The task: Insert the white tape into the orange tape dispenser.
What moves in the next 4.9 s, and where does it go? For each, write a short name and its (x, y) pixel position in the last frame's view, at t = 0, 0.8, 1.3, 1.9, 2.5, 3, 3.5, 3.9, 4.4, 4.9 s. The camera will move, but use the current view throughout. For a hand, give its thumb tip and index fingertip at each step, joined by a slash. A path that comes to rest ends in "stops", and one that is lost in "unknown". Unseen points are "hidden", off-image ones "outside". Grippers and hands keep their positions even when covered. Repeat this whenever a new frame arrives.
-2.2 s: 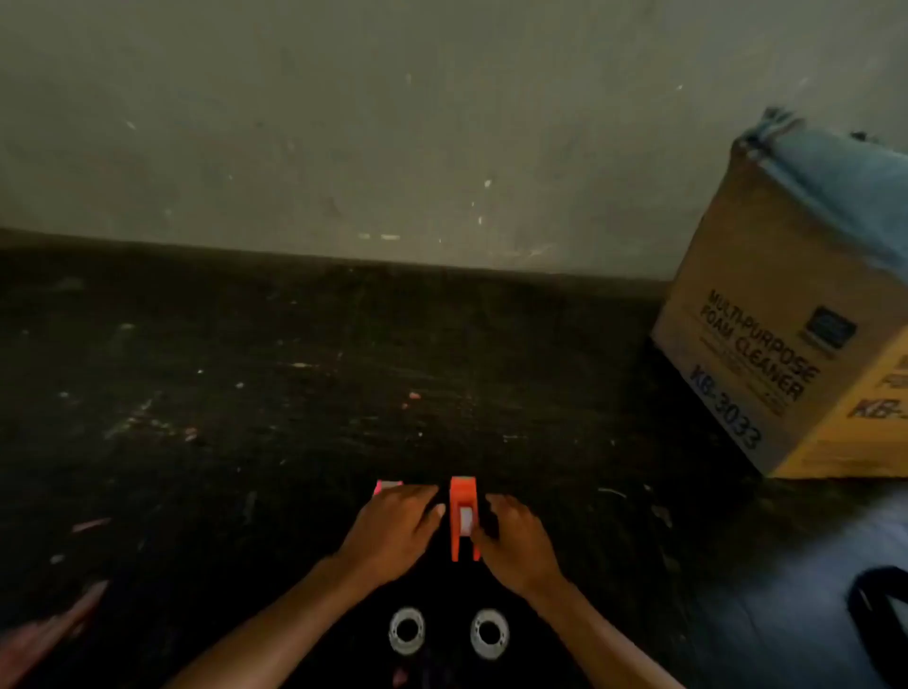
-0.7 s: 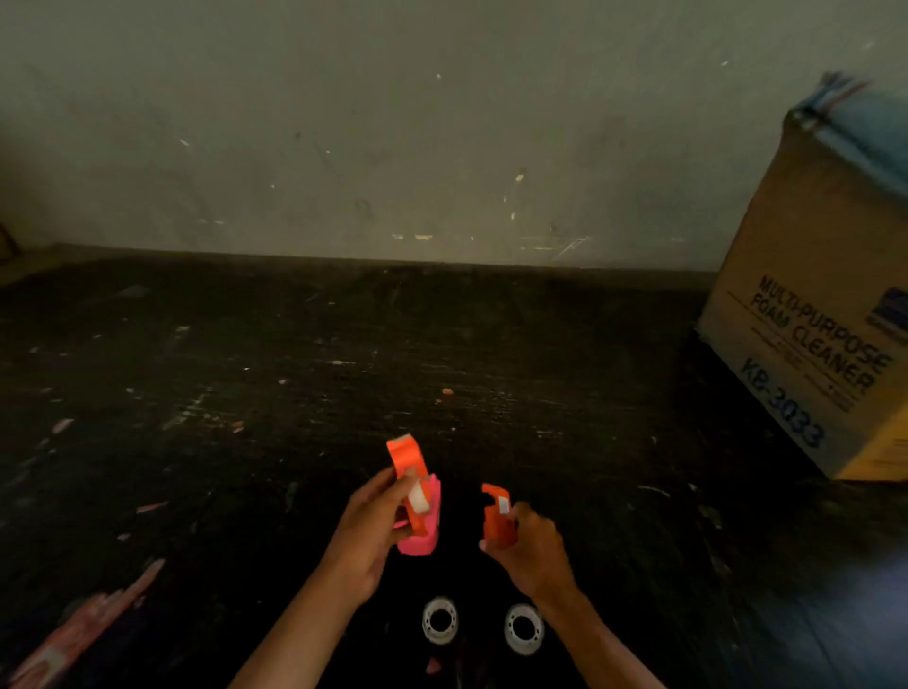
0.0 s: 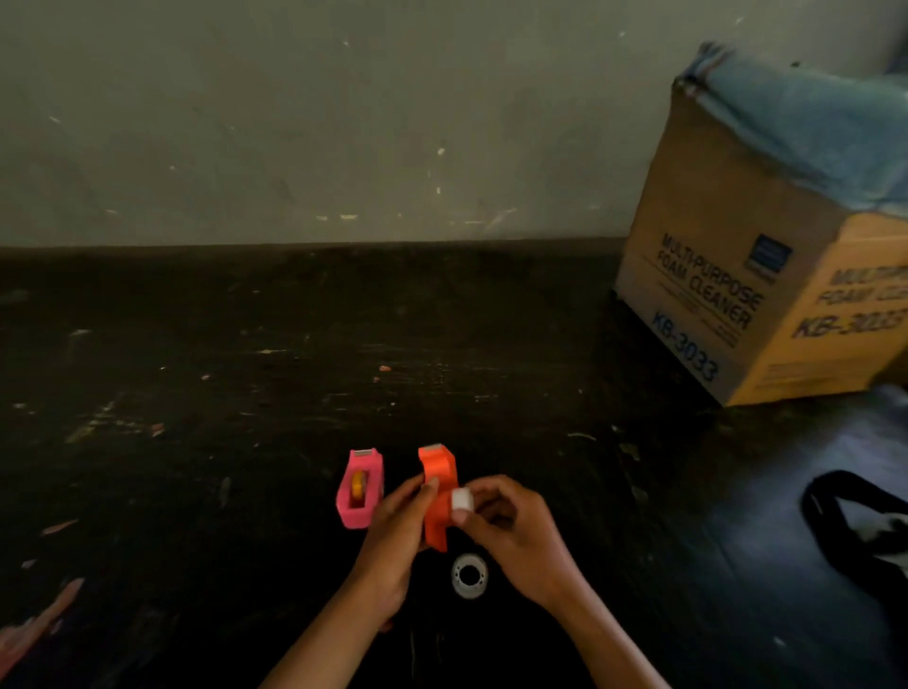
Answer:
orange tape dispenser body: (438, 492) (398, 521) (393, 503) (382, 495) (402, 494) (408, 470) (409, 472) (406, 466) (421, 478) (441, 457)
orange dispenser side cover: (442, 480) (442, 481) (438, 475) (420, 478) (419, 500) (421, 480) (423, 499) (418, 483) (432, 487) (452, 468)
white tape roll: (461, 501) (513, 592) stops
white tape roll: (470, 575) (442, 531) (403, 520) (392, 509) (405, 517) (410, 490) (414, 493) (404, 488) (416, 500) (444, 466)
left hand: (442, 480)/(455, 473) (393, 507)/(408, 507) (389, 497)/(402, 495) (375, 485)/(393, 484) (393, 485)/(403, 478) (400, 452)/(412, 447) (409, 448)/(419, 444) (417, 461)/(424, 438) (427, 470)/(431, 451) (440, 444)/(444, 462)
right hand: (452, 511)/(455, 496) (448, 542)/(439, 515) (441, 491)/(432, 483) (428, 504)/(415, 483) (422, 526)/(414, 503) (418, 506)/(412, 489) (413, 460)/(400, 462) (419, 415)/(410, 418) (432, 427)/(432, 426) (447, 470)/(436, 452)

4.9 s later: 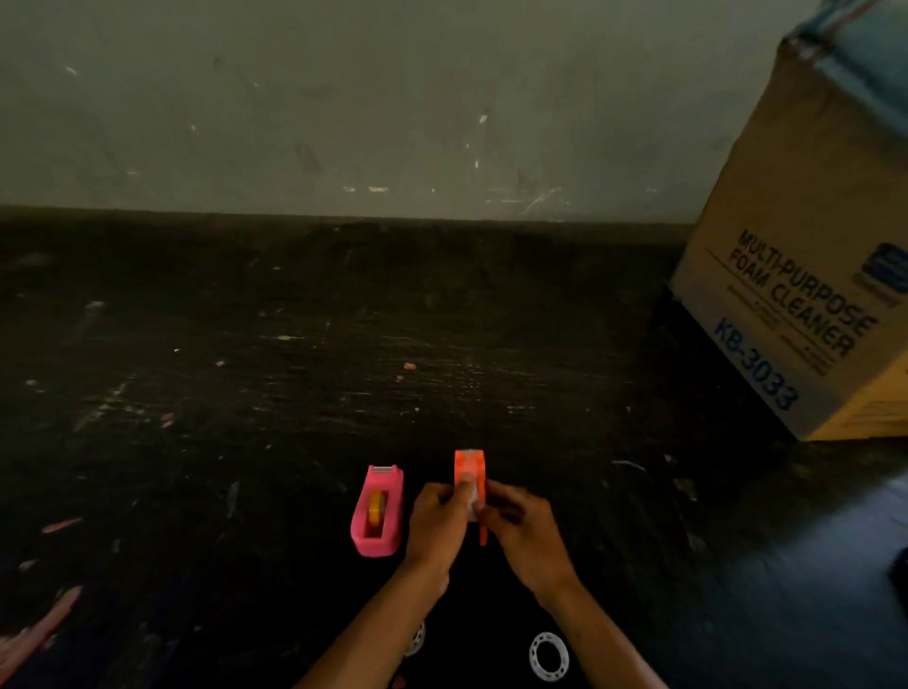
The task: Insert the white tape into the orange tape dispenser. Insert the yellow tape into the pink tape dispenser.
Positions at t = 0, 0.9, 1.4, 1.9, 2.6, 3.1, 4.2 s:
orange tape dispenser body: (470, 486) (461, 504) stops
white tape roll: (416, 638) (416, 638) (416, 638) (416, 638) (387, 588) (392, 588) (369, 500)
yellow tape roll: (376, 510) (382, 506) (386, 504) (463, 630) (459, 649) stops
small tape spindle: hidden hidden (371, 505) (383, 595) (364, 588) hidden hidden
left hand: (469, 471)/(471, 490) (377, 534)/(380, 530) (358, 504)/(372, 489) (377, 592)/(383, 589) (356, 599)/(369, 571) (387, 595)/(402, 576) (365, 543)/(380, 522)
right hand: (476, 505)/(464, 484) (368, 492)/(387, 497) (377, 496)/(371, 510) (448, 649)/(440, 630) (383, 619)/(371, 580) (395, 616)/(386, 565) (363, 506)/(357, 477)

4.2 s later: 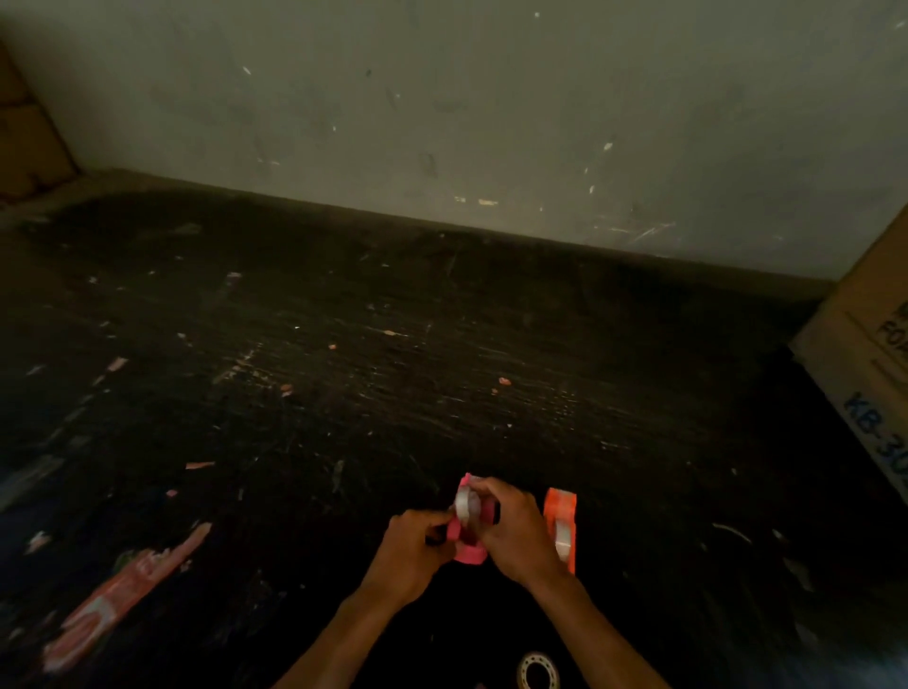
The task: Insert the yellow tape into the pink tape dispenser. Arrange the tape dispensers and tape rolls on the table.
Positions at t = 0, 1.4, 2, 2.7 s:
left hand: (458, 548)/(476, 531) (459, 551)/(476, 526) (461, 544)/(476, 496) outside/(576, 651)
right hand: (464, 512)/(461, 483) (489, 467)/(481, 471) (494, 461)/(492, 453) outside/(631, 657)

